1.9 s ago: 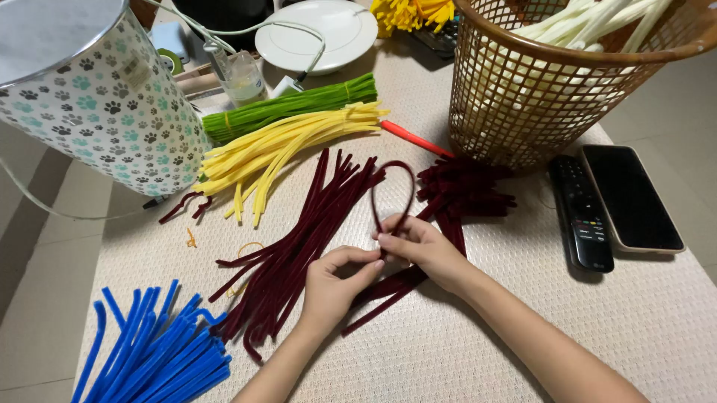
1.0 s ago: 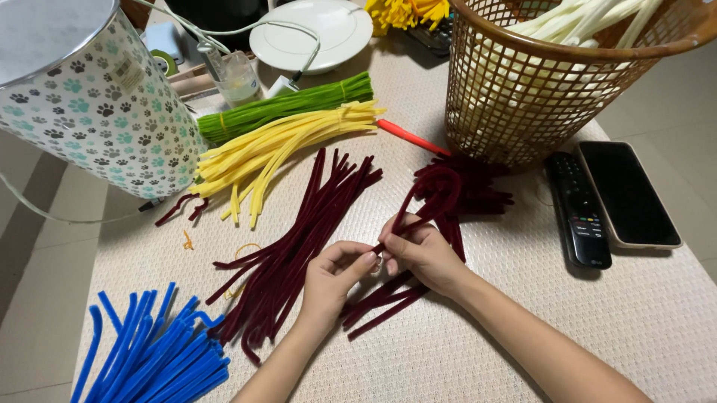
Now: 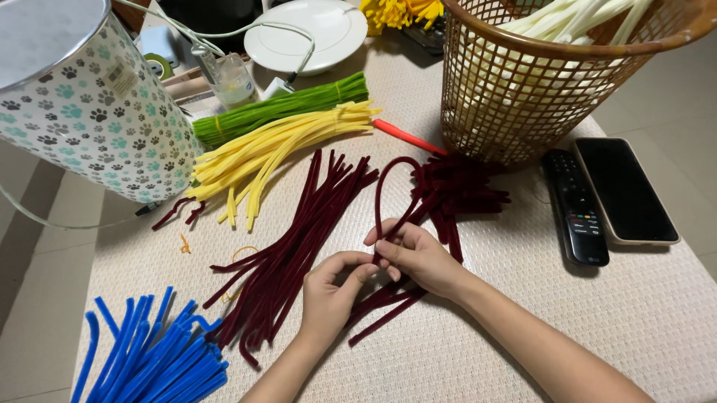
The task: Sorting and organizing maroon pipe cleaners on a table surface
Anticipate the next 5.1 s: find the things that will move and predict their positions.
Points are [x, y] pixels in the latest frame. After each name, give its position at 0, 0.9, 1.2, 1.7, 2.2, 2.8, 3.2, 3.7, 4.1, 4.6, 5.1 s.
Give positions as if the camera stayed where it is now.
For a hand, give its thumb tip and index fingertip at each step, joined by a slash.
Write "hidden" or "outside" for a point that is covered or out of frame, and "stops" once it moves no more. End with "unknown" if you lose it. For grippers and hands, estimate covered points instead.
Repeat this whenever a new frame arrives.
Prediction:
maroon pipe cleaner: [398, 201] [400, 205] [400, 205] [402, 203] [393, 203] [413, 206] [417, 218] [419, 224] [422, 228] [410, 224] [411, 225]
left hand: [373, 267]/[373, 261] [369, 262]/[369, 263] [372, 263]/[373, 262] [375, 264]/[378, 269] [373, 266]/[375, 270] [374, 266]/[374, 269] [373, 268]/[375, 278] [371, 272]/[372, 284] stops
right hand: [377, 245]/[370, 243] [380, 241]/[379, 235] [380, 240]/[378, 237] [378, 242]/[382, 247] [377, 246]/[375, 247] [376, 248]/[379, 248] [401, 223]/[410, 223] [439, 191]/[446, 199] [453, 186]/[466, 197] [450, 187]/[448, 173] [452, 183]/[436, 178]

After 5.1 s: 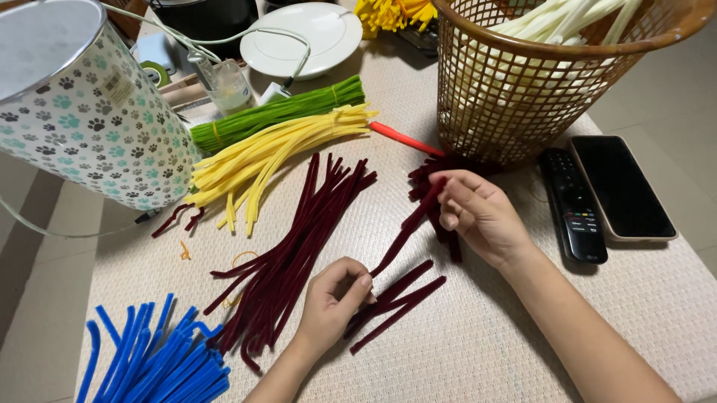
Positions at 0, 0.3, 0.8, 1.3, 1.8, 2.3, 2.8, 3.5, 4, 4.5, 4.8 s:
maroon pipe cleaner: [409, 227] [411, 227] [411, 230] [398, 241] [393, 274] [391, 279] [391, 279] [391, 279] hidden hidden hidden
maroon pipe cleaner: hidden hidden hidden hidden hidden [375, 229] [370, 202] [368, 169] [410, 207] [400, 208] [410, 212]
maroon pipe cleaner: hidden hidden hidden hidden hidden [350, 226] [344, 239] stops
left hand: [369, 278]/[369, 289] [370, 280]/[370, 290] [372, 280]/[372, 288] [351, 272]/[354, 276] [310, 250]/[307, 251] [340, 260]/[342, 256] [261, 241]/[279, 219] [333, 254]/[331, 233] [367, 273]/[367, 252] [378, 282]/[380, 269] [378, 282]/[377, 263]
right hand: [449, 185]/[433, 180] [445, 188]/[436, 186] [450, 183]/[450, 183] [442, 203]/[442, 204] [425, 215]/[424, 207] [396, 230]/[394, 186] [455, 181]/[455, 172] [398, 234]/[396, 223] [375, 267]/[377, 260] [379, 263]/[368, 250] [383, 251]/[386, 256]

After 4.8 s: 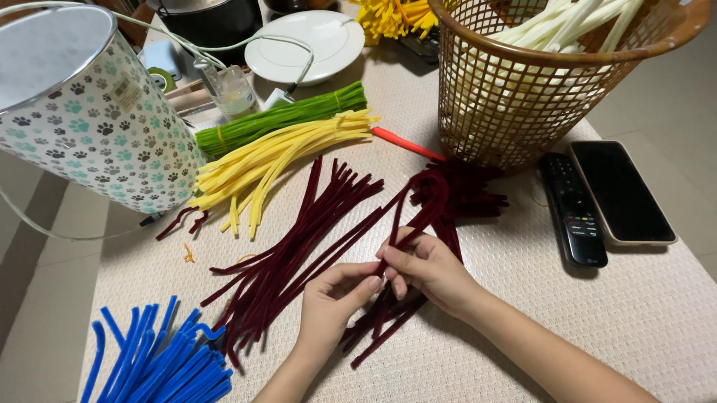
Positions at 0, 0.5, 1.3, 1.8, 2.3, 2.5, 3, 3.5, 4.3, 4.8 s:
maroon pipe cleaner: [410, 215] [412, 216] [407, 218] [405, 218] [404, 217] [408, 215] [413, 216] [412, 217] [414, 245] [393, 247]
left hand: [379, 284]/[378, 265] [375, 280]/[375, 275] [382, 287]/[381, 283] [378, 285]/[378, 292] [377, 285]/[377, 289] [377, 282]/[379, 283] [361, 277]/[376, 275] [375, 281]/[376, 280] [378, 293]/[378, 297] [351, 285]/[352, 287]
right hand: [384, 253]/[387, 258] [382, 250]/[381, 252] [380, 256]/[386, 258] [376, 259]/[383, 261] [377, 259]/[378, 257] [380, 254]/[380, 256] [384, 250]/[381, 252] [382, 256]/[375, 255] [458, 188]/[449, 198] [436, 201]/[441, 202]

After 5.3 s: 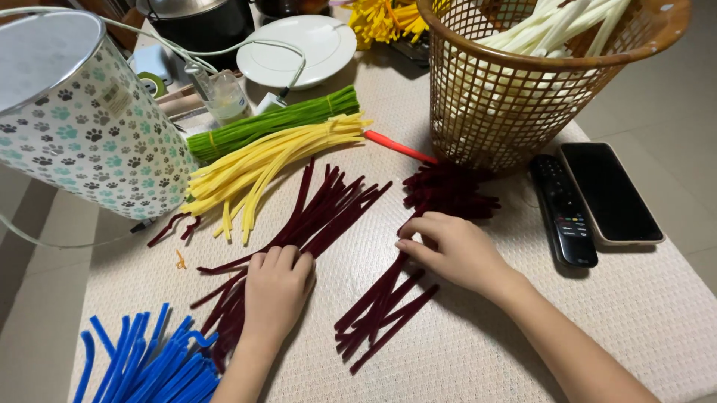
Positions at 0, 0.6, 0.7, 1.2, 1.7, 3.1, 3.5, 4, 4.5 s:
maroon pipe cleaner: [334, 234] [363, 236] [368, 248] [362, 230] [364, 210] [373, 191] [385, 209] [392, 214] [396, 228]
left hand: [298, 263]/[306, 261] [334, 270]/[326, 256] [335, 273]/[338, 261] [305, 253]/[301, 236] [246, 254]/[275, 222] [285, 258]/[285, 229] [271, 258]/[291, 244] [295, 268]/[295, 259] [307, 293]/[299, 294]
right hand: [401, 244]/[402, 240] [384, 252]/[382, 205] [390, 245]/[386, 218] [429, 220]/[407, 214] [472, 197]/[446, 178] [489, 189]/[465, 165] [511, 182]/[484, 157] [519, 171]/[491, 154] [520, 170]/[492, 157]

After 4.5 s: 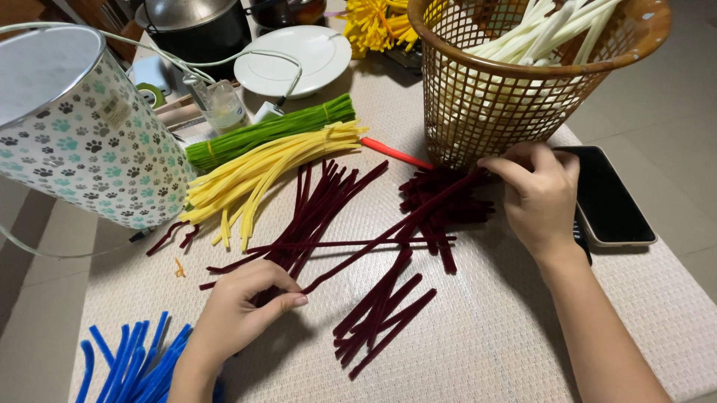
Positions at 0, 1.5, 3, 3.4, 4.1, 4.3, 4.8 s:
maroon pipe cleaner: [392, 232] [365, 223] [409, 235] [405, 231] [413, 247] [416, 251] [418, 255]
left hand: [305, 298]/[297, 299] [364, 296]/[366, 294] [364, 295]/[367, 298] [363, 294]/[367, 298] [371, 304]/[372, 311] [372, 306]/[371, 313] [375, 310]/[373, 316]
right hand: [514, 174]/[485, 161] [365, 286]/[370, 277] [372, 273]/[376, 274] [372, 272]/[369, 272] [396, 262]/[414, 285] [419, 231]/[429, 234] [443, 211]/[440, 222]

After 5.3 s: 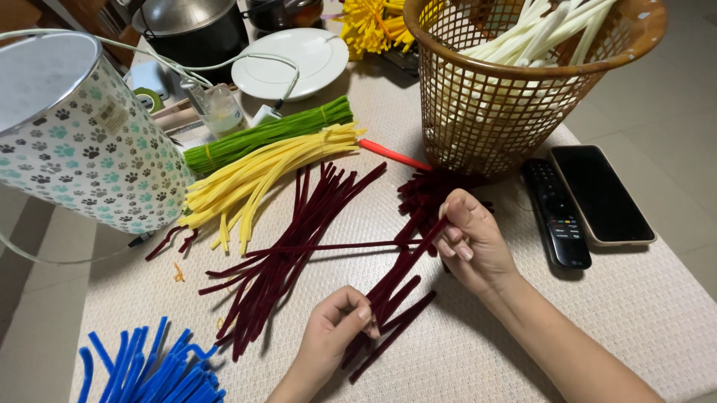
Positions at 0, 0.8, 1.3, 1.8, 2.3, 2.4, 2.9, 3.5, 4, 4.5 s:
maroon pipe cleaner: [412, 257] [405, 258] [402, 259] [370, 295] [361, 300] stops
maroon pipe cleaner: [350, 245] [350, 245] [350, 245] [358, 255] [358, 257] [359, 251] [373, 228] [368, 229] [378, 224] [394, 237]
left hand: [370, 312]/[369, 318] [357, 308]/[357, 313] [358, 305]/[361, 313] [326, 278]/[324, 255] [304, 269]/[319, 257] [311, 270]/[320, 256] [267, 260]/[272, 244] [312, 272]/[304, 250] [305, 266]/[296, 263] [321, 286]/[318, 283]
right hand: [455, 202]/[451, 215] [451, 202]/[443, 215] [442, 195]/[448, 211] [402, 263]/[410, 260] [406, 254]/[399, 247] [408, 249]/[401, 235] [458, 199]/[447, 188] [447, 196]/[442, 186] [467, 187]/[466, 174] [483, 180]/[478, 170]

